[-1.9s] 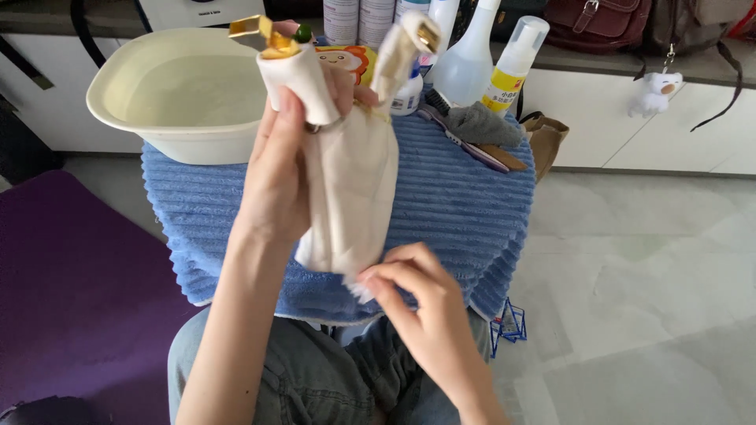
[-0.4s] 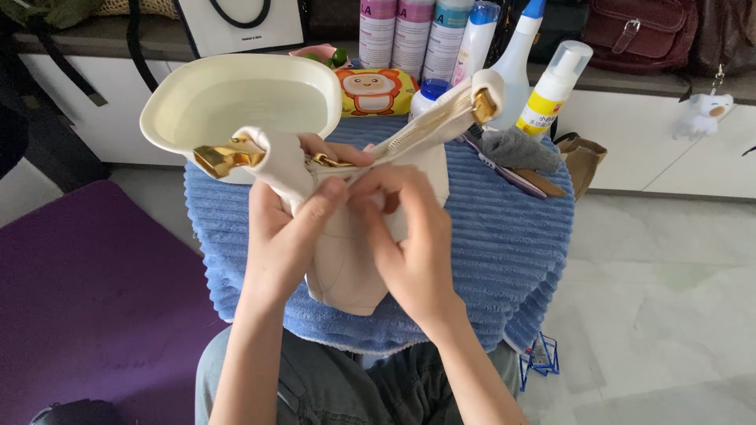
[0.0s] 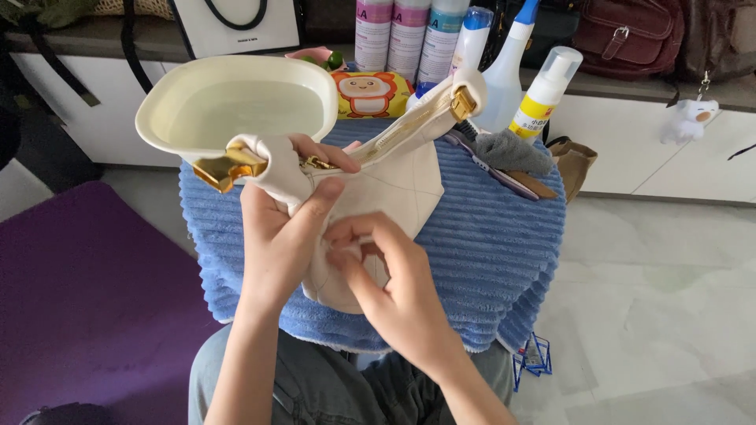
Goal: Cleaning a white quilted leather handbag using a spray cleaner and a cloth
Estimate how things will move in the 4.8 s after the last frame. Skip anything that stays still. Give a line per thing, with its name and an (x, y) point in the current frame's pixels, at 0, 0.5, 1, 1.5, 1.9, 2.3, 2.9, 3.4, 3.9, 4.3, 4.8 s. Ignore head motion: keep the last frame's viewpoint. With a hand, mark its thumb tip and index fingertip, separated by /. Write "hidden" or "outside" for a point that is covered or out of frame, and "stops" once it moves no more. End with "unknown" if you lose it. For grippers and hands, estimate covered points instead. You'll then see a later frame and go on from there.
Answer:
white quilted leather handbag: (372, 207) (372, 213) (374, 210) (382, 215) (425, 210) (424, 218) (419, 220) (418, 220) (415, 220) (409, 224) (408, 215)
small white wipe: (345, 251) (356, 277) (356, 280) (398, 252) (427, 231) (450, 244) (494, 245) (413, 265) (433, 237) (449, 215) (445, 209)
left hand: (339, 190)/(324, 161) (342, 200)/(326, 166) (354, 206)/(337, 170) (367, 218)/(343, 174) (381, 142)/(374, 103) (359, 182)/(341, 140) (352, 184)/(338, 147) (348, 185)/(334, 149) (346, 183)/(341, 154) (345, 185)/(336, 148) (337, 177)/(326, 141)
right hand: (346, 257)/(337, 236) (354, 276)/(347, 263) (363, 287)/(348, 273) (376, 279)/(368, 266) (427, 246)/(429, 218) (449, 255)/(448, 235) (487, 256)/(488, 240) (416, 278)/(407, 265) (361, 266)/(348, 264) (450, 230)/(446, 217) (445, 214)/(443, 211)

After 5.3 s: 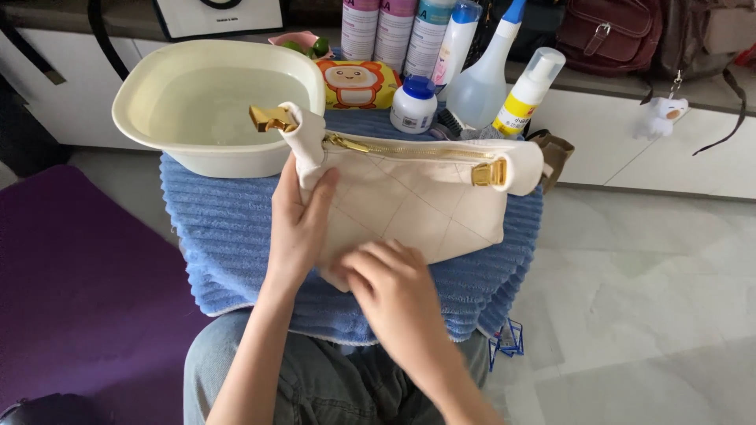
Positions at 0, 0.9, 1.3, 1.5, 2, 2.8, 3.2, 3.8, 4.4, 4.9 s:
small white wipe: (333, 272) (324, 279) (325, 202) (354, 296) (314, 215) (305, 274) (437, 232) (434, 187) (470, 216) (495, 237)
left hand: (333, 179)/(322, 143) (337, 179)/(332, 143) (292, 173)/(328, 142) (318, 173)/(334, 152) (242, 169)/(340, 153) (340, 200)/(341, 173) (350, 183)/(342, 163) (325, 183)/(340, 179) (326, 177)/(336, 160) (325, 176)/(324, 148)
right hand: (349, 273)/(344, 265) (346, 275)/(334, 274) (343, 221)/(324, 209) (358, 292)/(354, 296) (334, 235)/(322, 219) (318, 274)/(312, 269) (446, 236)/(440, 223) (442, 196)/(433, 177) (423, 242)/(418, 230) (484, 245)/(481, 246)

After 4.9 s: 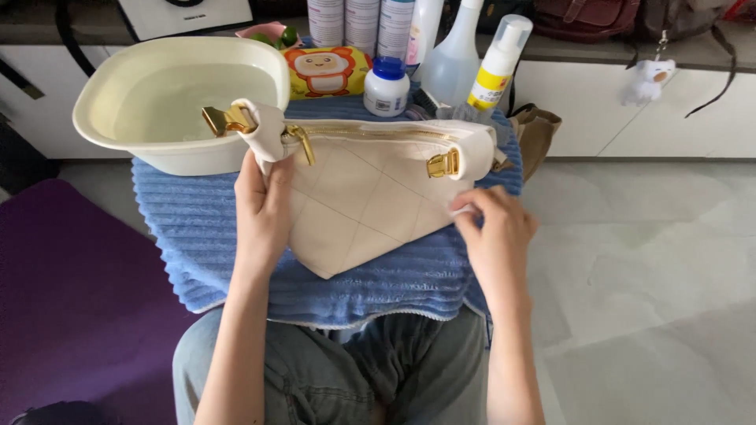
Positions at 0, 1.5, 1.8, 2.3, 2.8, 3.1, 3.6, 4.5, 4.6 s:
white quilted leather handbag: (372, 195) (365, 190) (374, 193) (366, 192) (366, 189) (365, 176) (376, 167) stops
small white wipe: (461, 209) (408, 198) (416, 202) (436, 187) (487, 166) (496, 176) (467, 137) (516, 95) (515, 116)
left hand: (281, 161)/(279, 132) (287, 161)/(285, 157) (290, 157)/(290, 156) (313, 188)/(276, 154) (457, 198)/(392, 127) (487, 136)/(492, 89) (474, 153)/(487, 110) (469, 148)/(495, 104) (467, 144)/(488, 94)
right hand: (451, 218)/(447, 219) (413, 205)/(402, 197) (417, 203)/(406, 195) (441, 197)/(447, 176) (489, 165)/(470, 161) (508, 170)/(481, 167) (477, 145)/(470, 124) (530, 114)/(527, 79) (513, 130)/(523, 93)

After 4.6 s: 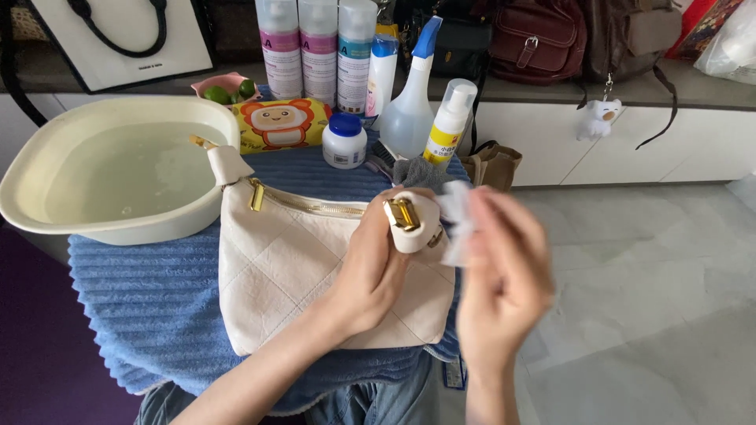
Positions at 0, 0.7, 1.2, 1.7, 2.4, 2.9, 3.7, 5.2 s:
white quilted leather handbag: (321, 274) (409, 247) (467, 245) (392, 258) (410, 255) (375, 263) (362, 245) (304, 255)
small white wipe: (456, 218) (422, 349) (400, 311) (498, 230) (456, 176) (437, 171) (372, 320) (234, 305)
left hand: (412, 242)/(428, 196) (411, 158)/(402, 88) (395, 113)/(419, 59) (395, 105)/(435, 76) (408, 114)/(439, 69) (397, 85)/(437, 65) (363, 59)/(404, 54) (241, 310)/(193, 256)
right hand: (455, 230)/(462, 198) (424, 335)/(435, 324) (405, 314)/(436, 280) (502, 260)/(559, 202) (455, 190)/(452, 161) (437, 217)/(436, 176) (385, 377)/(355, 344) (272, 330)/(242, 307)

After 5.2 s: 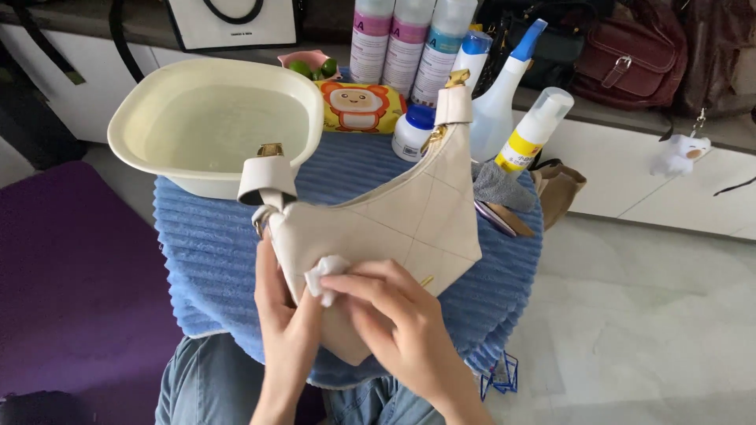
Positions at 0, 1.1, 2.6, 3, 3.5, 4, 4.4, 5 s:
white quilted leather handbag: (384, 242) (429, 271) (422, 252) stops
small white wipe: (325, 277) (615, 278) (495, 256) (391, 283) (424, 261) (495, 278) (461, 287) (427, 306)
left hand: (323, 283)/(287, 222) (342, 245)/(356, 229) (381, 316)/(376, 292) (379, 312)/(374, 291) (378, 312)/(373, 286) stops
right hand: (353, 309)/(336, 281) (604, 294)/(620, 266) (488, 272)/(495, 247) (404, 310)/(390, 279) (425, 295)/(414, 259) (486, 287)/(501, 276) (445, 303)/(452, 301) (418, 327)/(421, 322)

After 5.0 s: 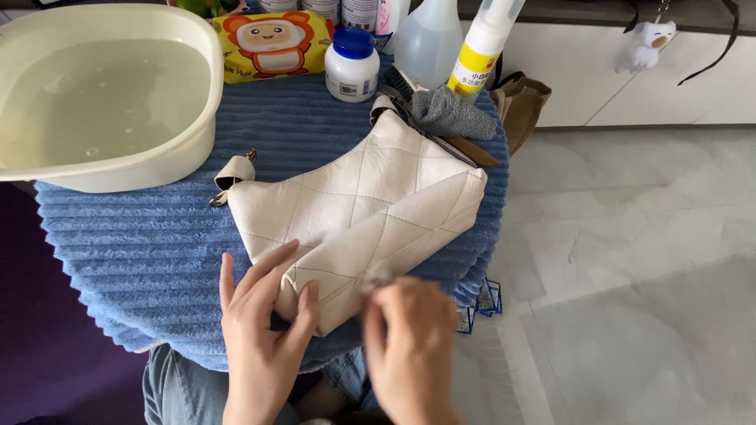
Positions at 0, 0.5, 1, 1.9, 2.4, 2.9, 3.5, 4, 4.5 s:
small white wipe: (378, 279) (462, 223) (311, 294) (296, 269) (449, 199) (412, 222) (392, 257) (313, 332) (406, 325)
left hand: (317, 295)/(308, 267) (318, 295)/(308, 268) (284, 286)/(309, 262) (293, 304)/(309, 265) (293, 297)/(314, 277) (294, 300)/(313, 268) (296, 305)/(314, 269) (295, 307)/(311, 269) (390, 354)/(352, 299)
right hand: (372, 304)/(373, 299) (455, 227)/(463, 222) (322, 302)/(313, 286) (302, 284)/(300, 263) (438, 210)/(444, 198) (405, 241)/(409, 226) (388, 268)/(390, 263) (326, 353)/(318, 345) (415, 333)/(419, 298)

